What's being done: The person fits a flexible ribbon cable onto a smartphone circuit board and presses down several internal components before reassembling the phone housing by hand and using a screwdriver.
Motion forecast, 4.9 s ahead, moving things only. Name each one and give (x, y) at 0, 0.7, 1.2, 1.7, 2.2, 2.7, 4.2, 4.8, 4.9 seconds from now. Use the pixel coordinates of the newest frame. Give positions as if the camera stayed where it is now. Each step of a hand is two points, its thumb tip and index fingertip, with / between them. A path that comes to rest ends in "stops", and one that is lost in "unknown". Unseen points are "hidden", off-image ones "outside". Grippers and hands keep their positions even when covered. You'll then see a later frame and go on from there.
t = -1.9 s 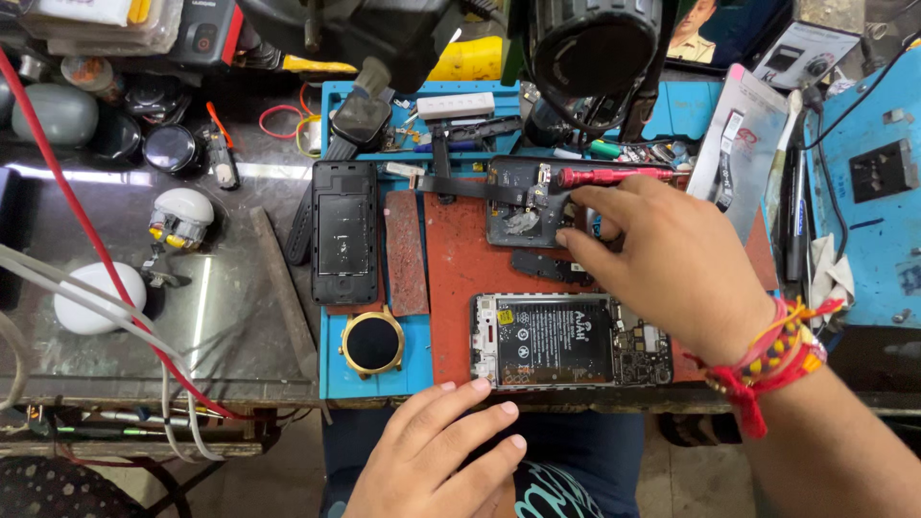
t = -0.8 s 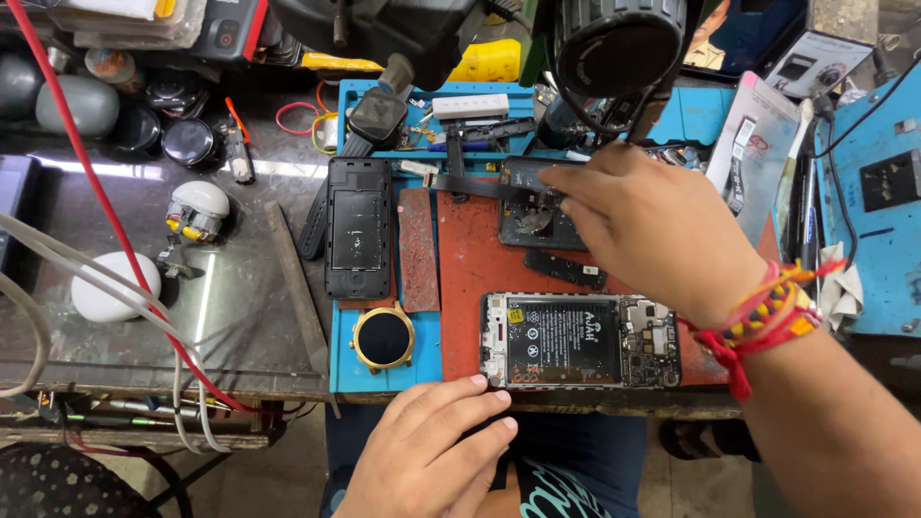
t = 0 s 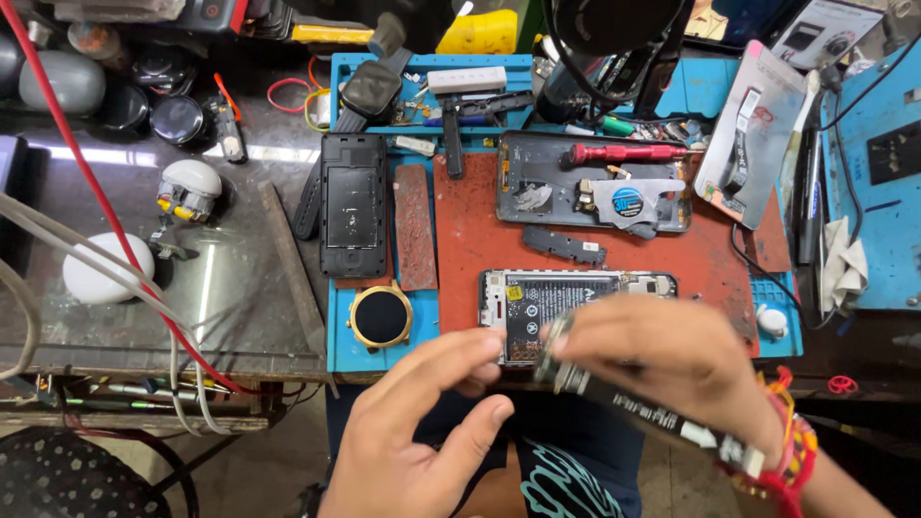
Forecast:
black flex ribbon cable with white arrow: (651, 414) (643, 418) (586, 389) (540, 326) (542, 305) (535, 296) (564, 366) stops
small charging circuit board: (553, 350) (534, 362) (489, 360) (443, 347) (457, 324) (452, 318) (494, 339) stops
left hand: (500, 410)/(492, 351) (491, 402)/(489, 364) (488, 399)/(486, 325) (446, 375)/(426, 318) (467, 352)/(446, 305) (457, 350)/(434, 309) (483, 381)/(484, 348) (462, 383)/(488, 347) (464, 383)/(487, 350)
right hand: (574, 366)/(564, 340) (552, 408)/(552, 378) (514, 389)/(510, 351) (509, 379)/(508, 311) (508, 392)/(515, 330) (496, 369)/(506, 325) (556, 383)/(557, 344) stops

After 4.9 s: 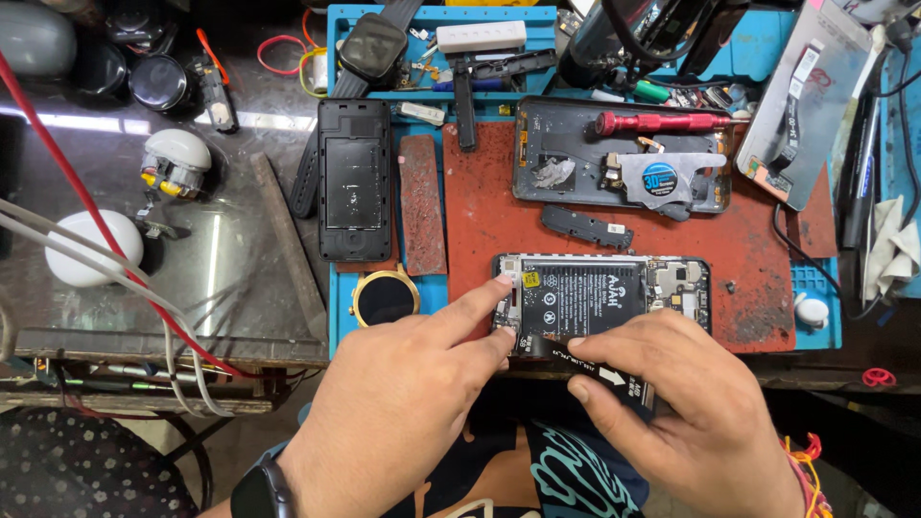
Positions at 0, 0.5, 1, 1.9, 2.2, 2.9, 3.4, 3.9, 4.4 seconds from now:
black flex ribbon cable with white arrow: (587, 366) (586, 347) hidden hidden hidden (571, 338) hidden hidden hidden
left hand: (472, 378)/(498, 342) (495, 375)/(500, 343) (505, 376)/(506, 334) (491, 383)/(502, 345) (489, 386)/(504, 348) (490, 379)/(506, 345) (487, 384)/(501, 351) (479, 383)/(500, 356) (476, 383)/(496, 352)
right hand: (579, 386)/(583, 341) (582, 368)/(591, 318) (543, 345)/(540, 311) (570, 377)/(539, 341) (547, 376)/(532, 313) (602, 368)/(572, 325) (558, 370)/(549, 339) (529, 356)/(530, 344) (550, 369)/(547, 352)

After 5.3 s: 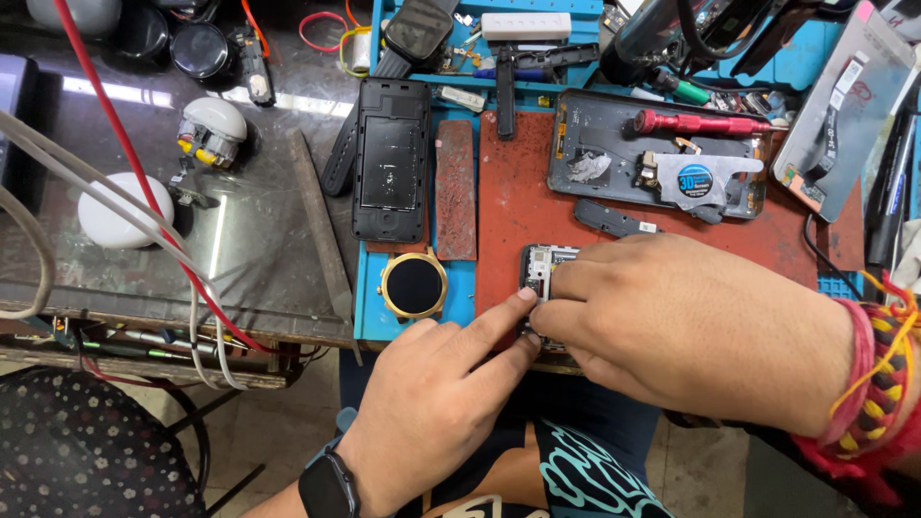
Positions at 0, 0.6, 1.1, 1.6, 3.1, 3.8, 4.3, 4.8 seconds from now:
left hand: (507, 373)/(530, 344) (508, 376)/(525, 354) (519, 371)/(524, 361) (510, 371)/(532, 341) (520, 375)/(547, 321) (551, 363)/(565, 282) (547, 358)/(552, 306) (508, 349)/(511, 309)
right hand: (578, 366)/(578, 337) (553, 359)/(531, 338) (546, 349)/(533, 334) (608, 329)/(601, 311) (632, 364)/(636, 343) (625, 361)/(631, 337) (764, 397)/(788, 394) outside

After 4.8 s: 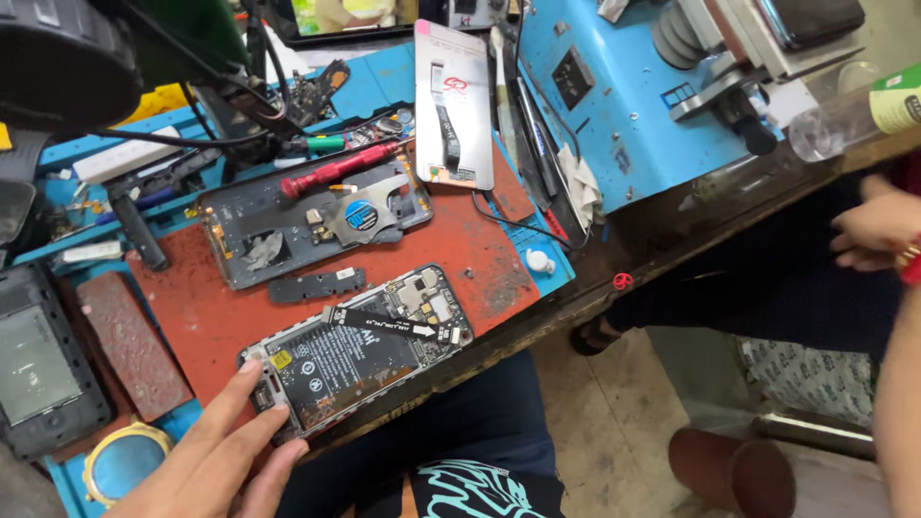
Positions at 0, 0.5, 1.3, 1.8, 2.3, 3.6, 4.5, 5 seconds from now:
left hand: (293, 447)/(271, 411) (297, 456)/(274, 400) (285, 478)/(261, 430) (278, 481)/(258, 432) (276, 484)/(231, 414) (280, 482)/(243, 433) (279, 486)/(240, 438) (270, 486)/(251, 442)
right hand: (832, 235)/(849, 229) (661, 335)/(669, 332) (549, 409)/(531, 371) (531, 413)/(514, 370) (344, 486)/(310, 433) (312, 447)/(288, 403) (312, 450)/(279, 406) (348, 462)/(302, 440)

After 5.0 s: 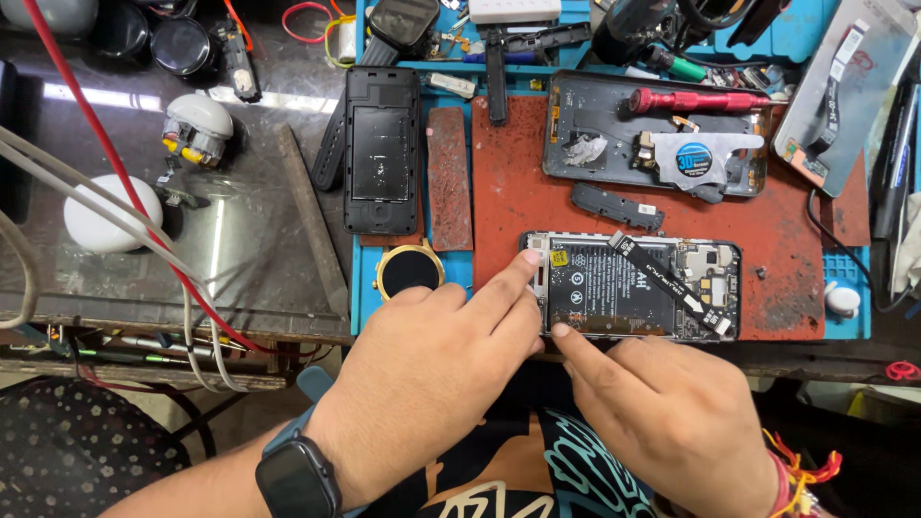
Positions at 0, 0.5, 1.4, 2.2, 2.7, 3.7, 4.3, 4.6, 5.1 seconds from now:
left hand: (517, 352)/(517, 305) (532, 354)/(529, 295) (526, 359)/(528, 295) (523, 356)/(523, 303) (526, 356)/(522, 295) (521, 352)/(517, 288) (521, 347)/(522, 254) (502, 347)/(518, 312) (513, 356)/(527, 328)
right hand: (577, 374)/(558, 330) (556, 372)/(551, 319) (565, 364)/(550, 312) (565, 362)/(550, 311) (563, 363)/(549, 312) (556, 334)/(563, 309) (558, 325)/(558, 299) (600, 345)/(586, 314) (582, 338)/(552, 298)

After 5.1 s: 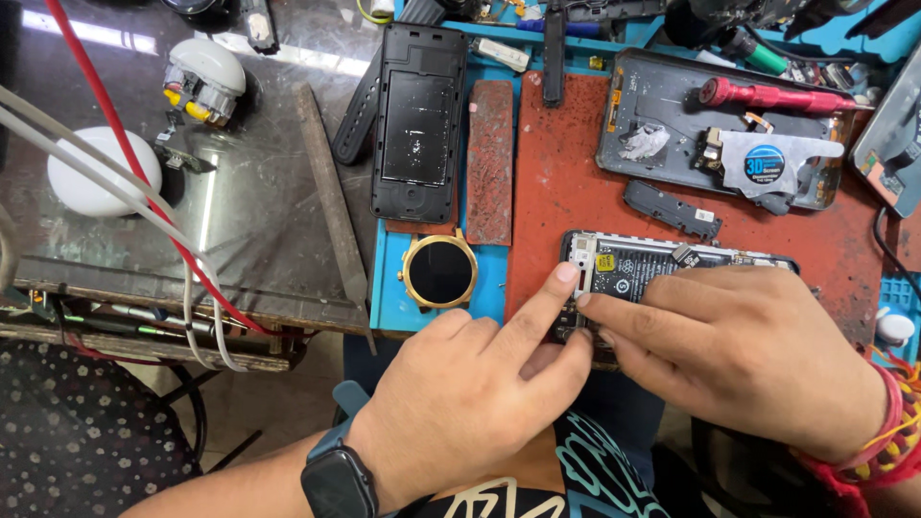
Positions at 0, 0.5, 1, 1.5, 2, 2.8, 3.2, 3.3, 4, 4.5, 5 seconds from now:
black flex ribbon cable with white arrow: (698, 260) (698, 260) (698, 260) (698, 260) (698, 260) (698, 260) (698, 260) (698, 260) (721, 312) (663, 331) (669, 325)
left hand: (551, 367)/(569, 338) (553, 369)/(571, 339) (550, 368)/(568, 339) (547, 371)/(568, 339) (550, 370)/(564, 339) (551, 371)/(563, 342) (546, 376)/(569, 334) (547, 373)/(569, 332) (529, 385)/(575, 340) (522, 381)/(569, 332) (537, 373)/(571, 318)
right hand: (622, 349)/(595, 303) (622, 344)/(599, 299) (626, 351)/(588, 303) (621, 346)/(590, 303) (611, 348)/(582, 300) (605, 353)/(580, 300) (770, 328)/(763, 286) (796, 343)/(800, 302) (769, 374)/(780, 329) (739, 365)/(742, 328) (739, 361)/(736, 319)

